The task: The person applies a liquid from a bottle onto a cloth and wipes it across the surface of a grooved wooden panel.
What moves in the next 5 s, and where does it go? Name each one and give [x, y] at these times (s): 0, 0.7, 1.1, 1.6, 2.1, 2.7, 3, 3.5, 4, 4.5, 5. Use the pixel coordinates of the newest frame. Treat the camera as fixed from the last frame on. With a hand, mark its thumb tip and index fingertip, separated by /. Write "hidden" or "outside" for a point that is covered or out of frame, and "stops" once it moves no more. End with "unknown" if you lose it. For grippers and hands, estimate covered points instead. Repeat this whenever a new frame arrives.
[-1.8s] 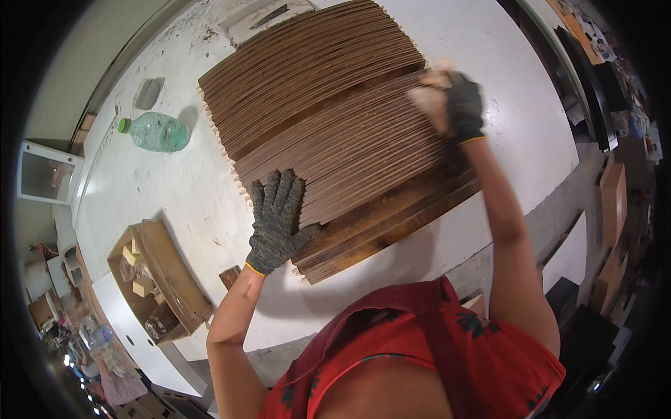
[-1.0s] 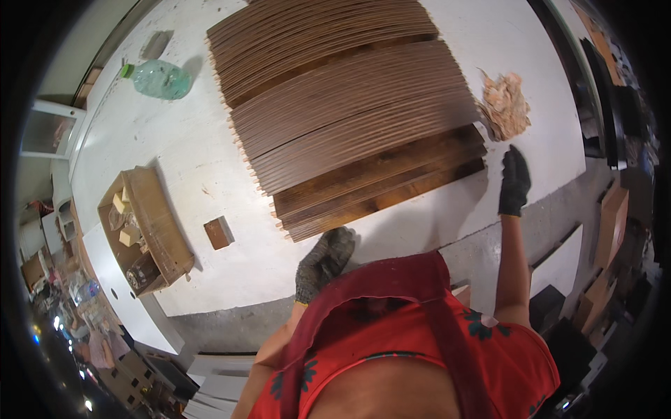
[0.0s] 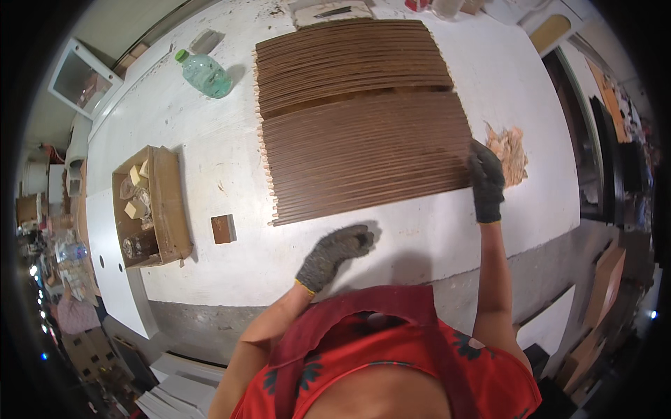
stained peach cloth: [508, 155] [508, 155] [508, 155] [508, 155] [508, 155] [509, 147] [484, 172] [416, 202] [469, 213] [413, 199] [410, 197]
green plastic bottle: [206, 75] [206, 75] [206, 75] [206, 75] [206, 75] [206, 75] [206, 75] [206, 75] [206, 75] [206, 75] [201, 90]
grooved panel of wooden slats: [362, 117] [350, 119] [348, 119] [360, 146] [364, 154] stops
left hand: [353, 241]/[363, 227] [369, 222]/[381, 217] [372, 218]/[383, 215] [371, 250]/[385, 244] [327, 266]/[339, 258] [242, 239]/[213, 237] [241, 224]/[207, 225] [237, 220]/[208, 215] [233, 134]/[188, 126] [232, 73]/[195, 78] [210, 93]/[196, 86]
right hand: [469, 157]/[472, 144] [363, 25]/[375, 16] [322, 35]/[328, 29] [326, 64]/[330, 58] [362, 182]/[354, 155] [511, 152]/[513, 145] [495, 190]/[500, 171] [416, 207]/[424, 176] [487, 210]/[484, 195] [418, 210]/[432, 184] [405, 210]/[417, 183]

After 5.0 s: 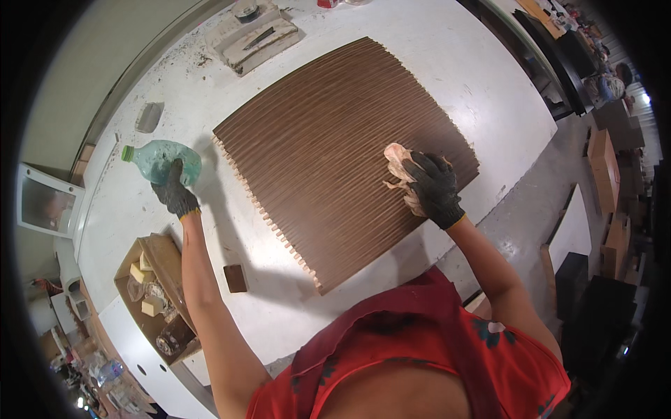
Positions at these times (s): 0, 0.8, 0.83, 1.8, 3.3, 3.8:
stained peach cloth: [407, 176] [406, 181] [406, 181] [461, 156] [449, 156] [451, 163]
green plastic bottle: [166, 163] [413, 267] [413, 266] [248, 242] [209, 205] [209, 205]
left hand: [176, 162]/[158, 162] [410, 281]/[403, 248] [412, 279]/[405, 248] [263, 260]/[234, 233] [336, 272]/[316, 237] [337, 271]/[317, 237]
right hand: [406, 190]/[407, 161] [414, 185]/[395, 167] [415, 184]/[396, 167] [464, 161]/[458, 147] [430, 179]/[437, 142] [439, 179]/[445, 153]

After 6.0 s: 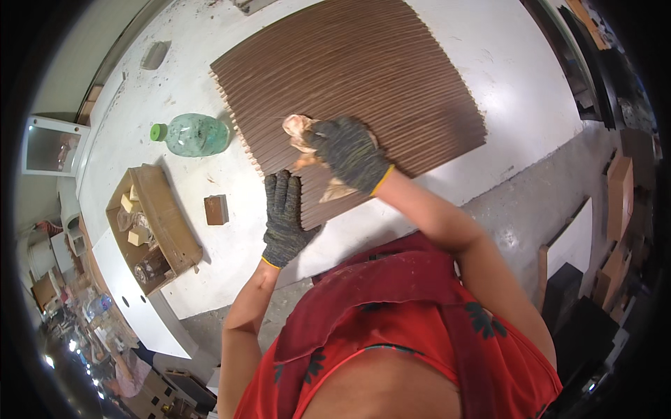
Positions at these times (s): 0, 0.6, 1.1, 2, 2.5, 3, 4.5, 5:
stained peach cloth: [310, 149] [295, 114] [254, 76] [359, 69] [353, 60] [351, 64] [273, 58] [302, 28]
green plastic bottle: [195, 135] [195, 135] [195, 135] [261, 143] [351, 142] [350, 146] [171, 93] [171, 93]
left hand: [318, 216]/[295, 177] [319, 227]/[298, 181] [206, 148]/[167, 155] [269, 167]/[249, 144] [345, 151]/[358, 136] [339, 153]/[358, 139] [236, 58]/[234, 47] [239, 57]/[242, 49]
right hand: [332, 164]/[325, 122] [307, 107]/[307, 89] [275, 50]/[268, 56] [354, 81]/[339, 66] [363, 65]/[339, 54] [356, 55]/[345, 49] [280, 84]/[276, 50] [296, 44]/[302, 12]

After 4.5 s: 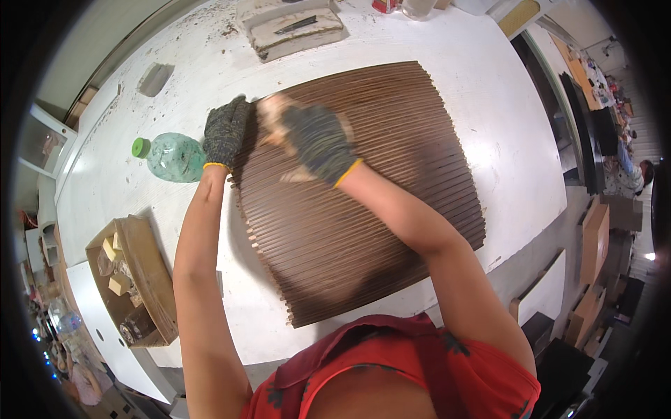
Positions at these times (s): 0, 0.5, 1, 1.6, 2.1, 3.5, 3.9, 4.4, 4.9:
stained peach cloth: [283, 130] [319, 99] [414, 81] [372, 92] [217, 143] [374, 137] [285, 226] [462, 175] [369, 217]
green plastic bottle: [173, 157] [173, 157] [173, 157] [173, 157] [173, 157] [173, 157] [173, 157] [169, 172] [341, 310]
left hand: [241, 118]/[240, 103] [243, 115]/[247, 104] [217, 104]/[240, 109] [194, 122]/[214, 109] [196, 127]/[208, 116] [208, 181]/[205, 165] [189, 167]/[153, 171] [182, 164]/[159, 156] [336, 314]/[320, 276]
right hand: [287, 162]/[287, 120] [311, 117]/[323, 80] [389, 82]/[408, 65] [350, 92]/[366, 72] [234, 143]/[234, 121] [371, 161]/[385, 119] [309, 262]/[290, 213] [474, 166]/[475, 153] [330, 231]/[346, 186]

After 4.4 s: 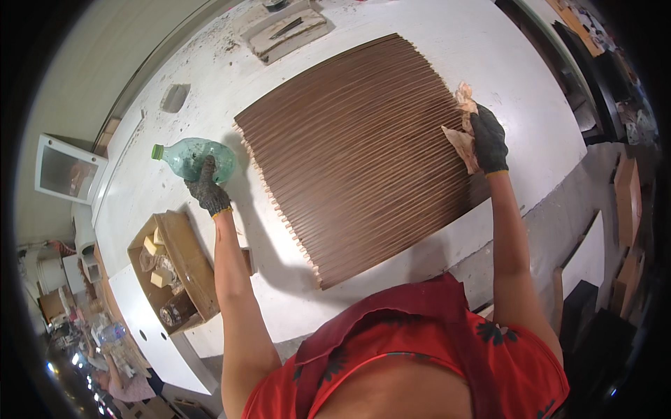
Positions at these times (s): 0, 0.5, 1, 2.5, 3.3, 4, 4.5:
stained peach cloth: [463, 128] [379, 178] [387, 176] [381, 184] [340, 192] [413, 135] [369, 137]
green plastic bottle: [198, 160] [350, 251] [382, 266] [374, 274] [211, 197] stops
left hand: [210, 159]/[189, 157] [355, 268]/[339, 235] [378, 268]/[377, 243] [360, 277]/[374, 262] [226, 198]/[199, 192] [346, 277]/[302, 241] [319, 267]/[272, 231]
right hand: [473, 116]/[471, 105] [345, 195]/[353, 154] [357, 195]/[365, 154] [382, 170]/[365, 160] [351, 221]/[344, 178] [395, 137]/[400, 125] [364, 153]/[373, 123]

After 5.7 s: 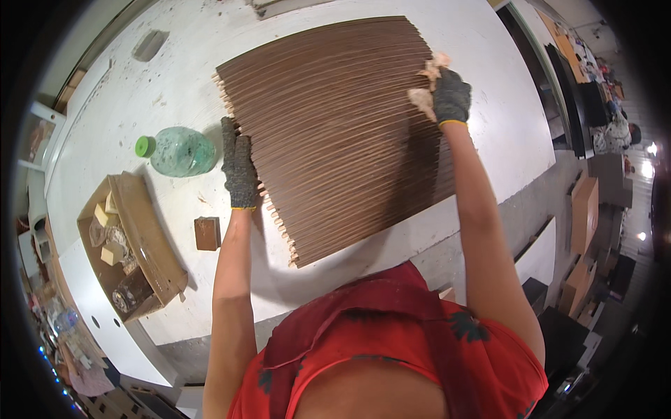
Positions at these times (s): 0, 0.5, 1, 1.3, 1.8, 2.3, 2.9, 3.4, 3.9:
stained peach cloth: [430, 84] [255, 133] [242, 116] [370, 68] [335, 65] [245, 185] [266, 189] [305, 202] [457, 143]
green plastic bottle: [179, 152] [179, 152] [179, 152] [179, 152] [179, 152] [179, 152] [179, 152] [179, 152] [172, 165]
left hand: [243, 141]/[227, 124] [232, 144]/[220, 128] [244, 143]/[235, 128] [241, 142]/[231, 129] [237, 144]/[228, 131] [232, 154]/[228, 139] [233, 164]/[223, 146] [198, 155]/[156, 172] [195, 165]/[161, 152]
right hand: [404, 94]/[421, 72] [271, 145]/[266, 115] [259, 120]/[258, 93] [340, 86]/[352, 55] [321, 80]/[329, 54] [272, 184]/[261, 149] [295, 193]/[288, 160] [327, 222]/[329, 180] [463, 134]/[470, 120]

